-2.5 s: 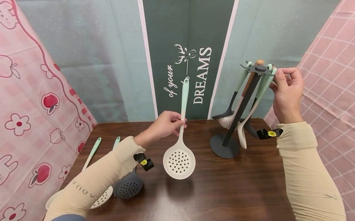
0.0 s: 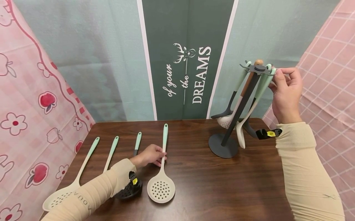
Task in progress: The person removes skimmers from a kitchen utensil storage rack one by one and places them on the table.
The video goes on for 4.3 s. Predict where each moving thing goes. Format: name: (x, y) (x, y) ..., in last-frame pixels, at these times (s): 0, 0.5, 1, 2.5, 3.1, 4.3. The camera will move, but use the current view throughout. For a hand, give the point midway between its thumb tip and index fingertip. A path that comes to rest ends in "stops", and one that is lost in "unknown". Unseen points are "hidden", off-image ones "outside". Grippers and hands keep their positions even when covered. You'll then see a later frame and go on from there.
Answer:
right hand: (283, 68) (283, 68) (283, 68) (283, 68) (282, 68) (276, 63)

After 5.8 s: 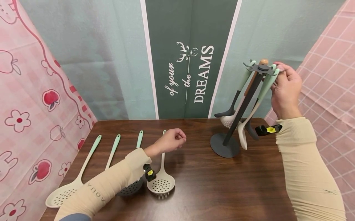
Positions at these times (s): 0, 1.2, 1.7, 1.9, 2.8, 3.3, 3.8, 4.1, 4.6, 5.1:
left hand: (189, 141) (226, 127) (248, 121) (251, 122) (252, 125) (252, 125) (252, 125) (252, 127) (247, 127) (246, 127)

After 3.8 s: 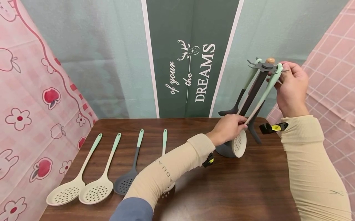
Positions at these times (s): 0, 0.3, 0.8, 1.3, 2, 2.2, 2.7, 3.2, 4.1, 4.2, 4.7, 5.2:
cream skimmer with mint handle: (252, 115) (252, 115) (250, 115) (251, 114) (253, 114) (253, 114) (254, 116) (246, 121) (217, 131) (216, 131) (210, 140) (203, 148)
left hand: (254, 125) (253, 127) (248, 127) (248, 127) (249, 126) (249, 127) (252, 127) (245, 132) (223, 137) (222, 138) (215, 144) (209, 153)

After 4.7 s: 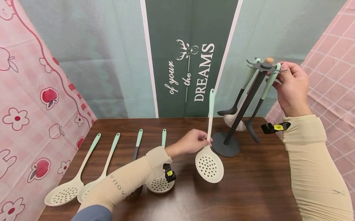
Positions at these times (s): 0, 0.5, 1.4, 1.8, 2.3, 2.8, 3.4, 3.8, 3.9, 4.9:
cream skimmer with mint handle: (209, 139) (202, 148) (198, 157) (199, 159) (199, 161) (199, 162) (199, 164) (197, 164) stops
left hand: (215, 144) (208, 153) (204, 162) (205, 165) (205, 167) (204, 167) (202, 168) (199, 172) stops

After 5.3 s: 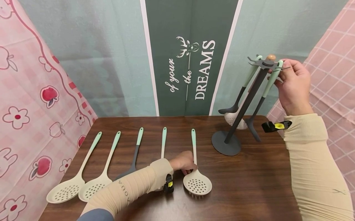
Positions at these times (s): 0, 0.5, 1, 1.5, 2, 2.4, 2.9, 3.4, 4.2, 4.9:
left hand: (198, 171) (203, 156) (227, 115) (243, 89) (254, 67) (259, 65) (260, 66) (261, 64) (260, 63) (257, 62)
right hand: (288, 60) (288, 60) (288, 61) (287, 61) (289, 60) (288, 60) (288, 59) (289, 59) (285, 67) (275, 80)

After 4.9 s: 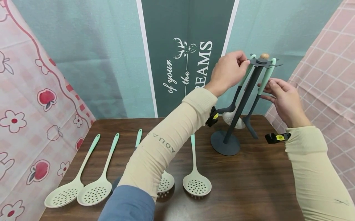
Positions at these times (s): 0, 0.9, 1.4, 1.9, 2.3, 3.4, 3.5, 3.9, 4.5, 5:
dark gray skimmer with mint handle: (255, 102) (255, 102) (257, 102) (257, 102) (256, 102) (260, 100) (261, 100) (266, 101) (273, 105) (277, 110)
right hand: (272, 80) (264, 90) (260, 100) (261, 103) (261, 102) (264, 99) (265, 98) (270, 99) (276, 104) (280, 109)

